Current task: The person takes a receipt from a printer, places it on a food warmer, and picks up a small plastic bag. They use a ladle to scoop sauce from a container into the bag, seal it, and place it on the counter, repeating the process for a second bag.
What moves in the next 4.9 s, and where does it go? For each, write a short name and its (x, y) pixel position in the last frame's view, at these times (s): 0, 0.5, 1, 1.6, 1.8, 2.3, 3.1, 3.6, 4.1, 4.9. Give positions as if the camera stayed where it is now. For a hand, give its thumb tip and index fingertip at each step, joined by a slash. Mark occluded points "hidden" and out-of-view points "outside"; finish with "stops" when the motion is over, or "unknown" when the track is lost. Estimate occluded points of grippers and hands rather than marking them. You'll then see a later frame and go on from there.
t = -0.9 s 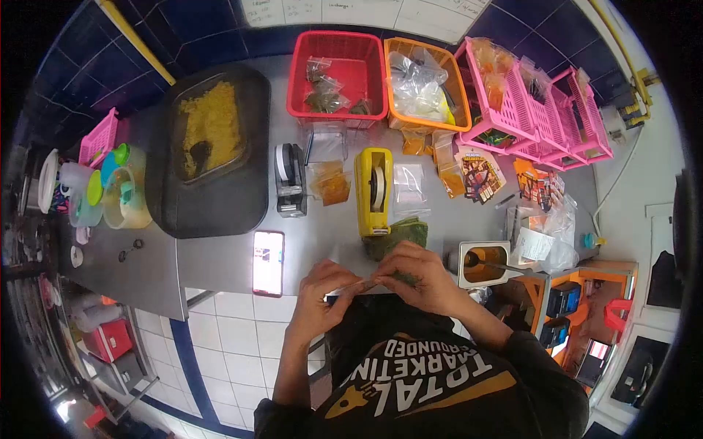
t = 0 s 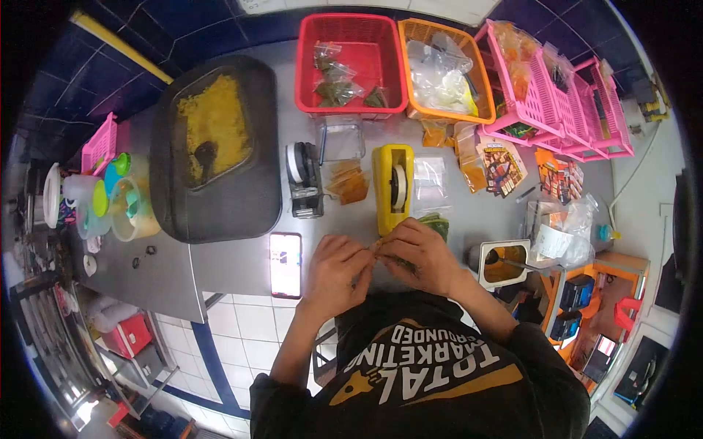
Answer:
small sauce-filled plastic bag: (372, 256) (361, 246) (357, 193) stops
small clear empty plastic bag: hidden hidden (433, 182) (444, 182) hidden hidden hidden (450, 189) (487, 194) (429, 288)
left hand: (364, 264)/(368, 258) (356, 252)/(361, 247) (357, 216)/(363, 212) (438, 195)/(435, 190) (447, 195)/(446, 191) (438, 192)/(438, 181) (444, 200)/(442, 187) (435, 194)/(434, 191) (452, 199)/(446, 197) (424, 301)/(422, 298)
right hand: (389, 261)/(383, 252) (386, 247)/(385, 239) (441, 201)/(444, 196) (452, 200)/(445, 185) (449, 190)/(442, 173) (449, 196)/(445, 187) (444, 194)/(440, 180) (451, 197)/(456, 191) (480, 196)/(483, 193) (432, 282)/(430, 283)

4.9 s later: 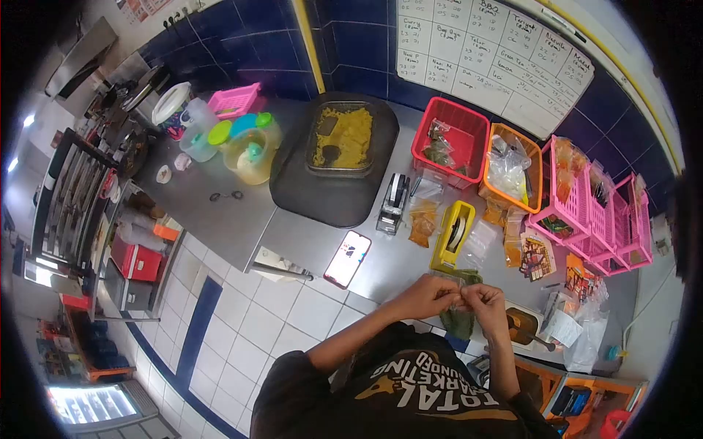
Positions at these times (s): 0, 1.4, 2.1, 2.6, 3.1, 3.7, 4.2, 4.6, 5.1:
small clear empty plastic bag: (460, 293) (512, 342) (554, 346) (541, 352) (534, 347) (516, 357) (491, 334) stops
left hand: (455, 297)/(454, 298) (507, 343)/(503, 341) (550, 347)/(551, 343) (534, 356)/(528, 358) (523, 352)/(529, 347) (518, 362)/(534, 350) (494, 339)/(493, 327) stops
right hand: (464, 290)/(461, 294) (521, 334)/(526, 333) (559, 341)/(560, 333) (549, 351)/(552, 354) (541, 339)/(549, 341) (518, 356)/(514, 351) (546, 349)/(547, 344) (534, 346)/(530, 342) (545, 348)/(537, 344)

